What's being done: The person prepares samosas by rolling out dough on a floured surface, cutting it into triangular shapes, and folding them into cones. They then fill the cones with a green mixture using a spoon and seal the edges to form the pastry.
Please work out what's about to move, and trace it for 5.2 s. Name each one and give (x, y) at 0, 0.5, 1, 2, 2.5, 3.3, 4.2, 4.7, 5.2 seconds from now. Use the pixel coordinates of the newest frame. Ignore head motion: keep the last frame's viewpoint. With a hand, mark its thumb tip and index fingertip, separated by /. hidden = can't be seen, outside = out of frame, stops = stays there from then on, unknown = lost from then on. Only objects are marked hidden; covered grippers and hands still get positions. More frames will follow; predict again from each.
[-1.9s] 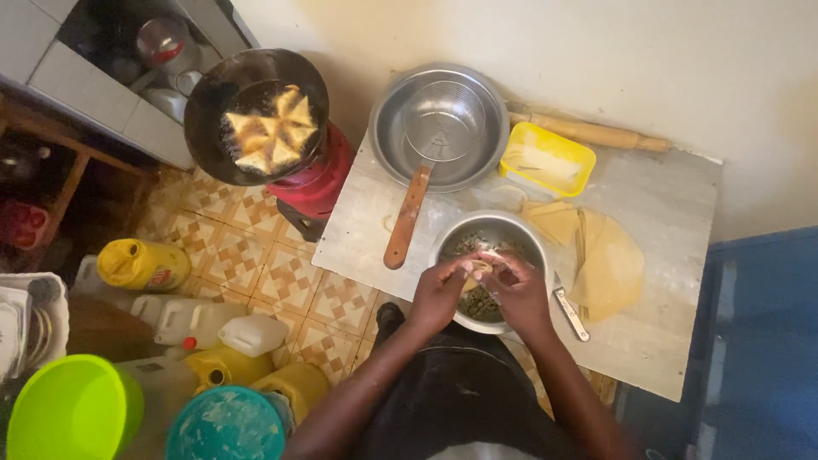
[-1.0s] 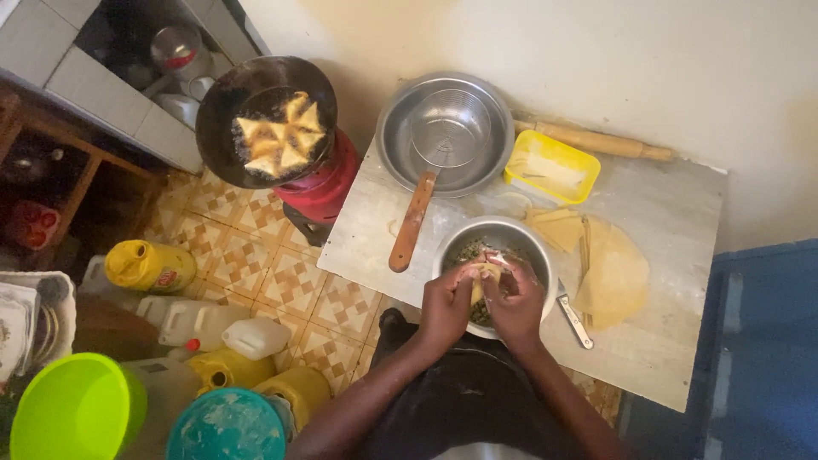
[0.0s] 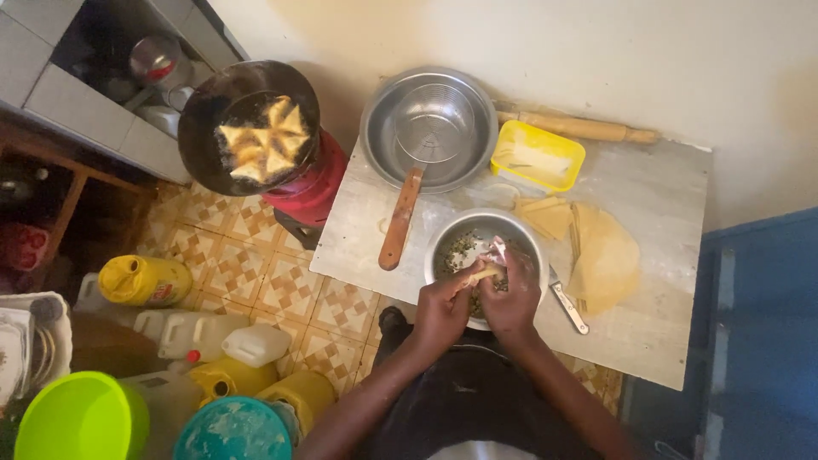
folded raw samosa: (478, 276) (475, 274) (470, 269) (511, 268) (628, 196) stops
samosa dough cone: hidden hidden hidden hidden (545, 206) (544, 211) (447, 271) (429, 315) (430, 318)
left hand: (470, 284)/(479, 260) (460, 286)/(468, 260) (459, 271)/(462, 253) (491, 284)/(487, 244) (455, 282)/(450, 254) (447, 293)/(451, 273) (427, 255)/(439, 247) (412, 298)/(422, 295) (413, 298)/(425, 293)
right hand: (488, 273)/(497, 243) (474, 273)/(488, 239) (465, 278)/(488, 224) (535, 262)/(545, 234) (600, 209)/(615, 194) (559, 215)/(581, 197) (507, 271)/(512, 243) (515, 273)/(517, 279) (492, 311)/(496, 314)

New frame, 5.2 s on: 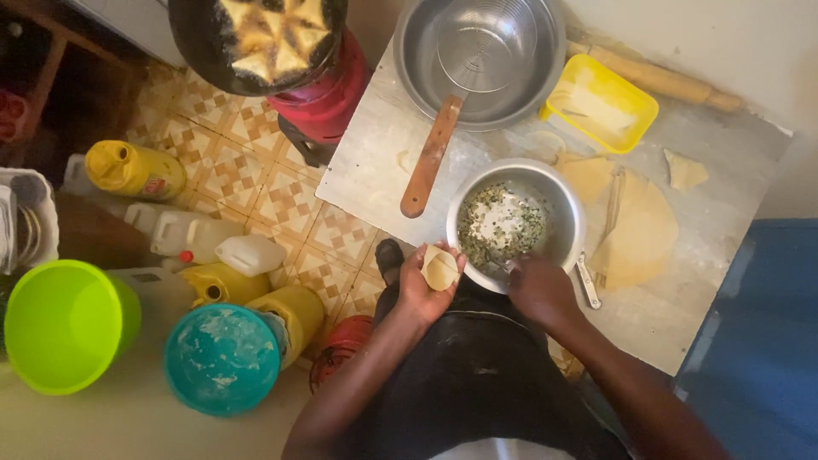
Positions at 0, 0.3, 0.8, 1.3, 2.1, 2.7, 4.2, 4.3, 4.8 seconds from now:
samosa dough cone: (440, 268) (427, 254) (454, 232) (465, 228) (423, 247) (430, 256) (462, 227) (469, 229) (493, 241)
metal spoon: (514, 266) (520, 262) (536, 249) (496, 235) (521, 238) (515, 265) hidden hidden hidden
left hand: (425, 245)/(439, 241) (409, 234)/(422, 231) (428, 210)/(452, 203) (446, 199)/(470, 196) (407, 221)/(421, 222) (414, 230)/(429, 233) (444, 204)/(471, 197) (454, 203)/(483, 196) (480, 228)/(475, 194)
right hand: (511, 276)/(513, 279) (533, 269)/(523, 263) (564, 254)/(548, 248) (537, 276)/(525, 258) (539, 264)/(538, 248) (528, 274)/(520, 273) (517, 255)/(522, 238) (506, 248)/(509, 225) (504, 239)/(506, 219)

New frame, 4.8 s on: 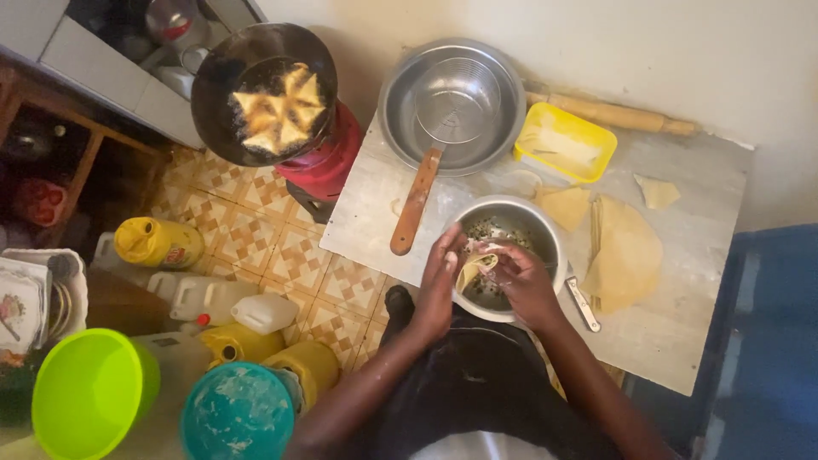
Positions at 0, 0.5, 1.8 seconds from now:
samosa dough cone: (476, 268) (460, 270) (346, 308)
left hand: (459, 257)/(455, 228) (446, 267)/(455, 247) (332, 311)/(338, 296)
right hand: (485, 266)/(484, 248) (469, 266)/(471, 247) (400, 211)/(388, 221)

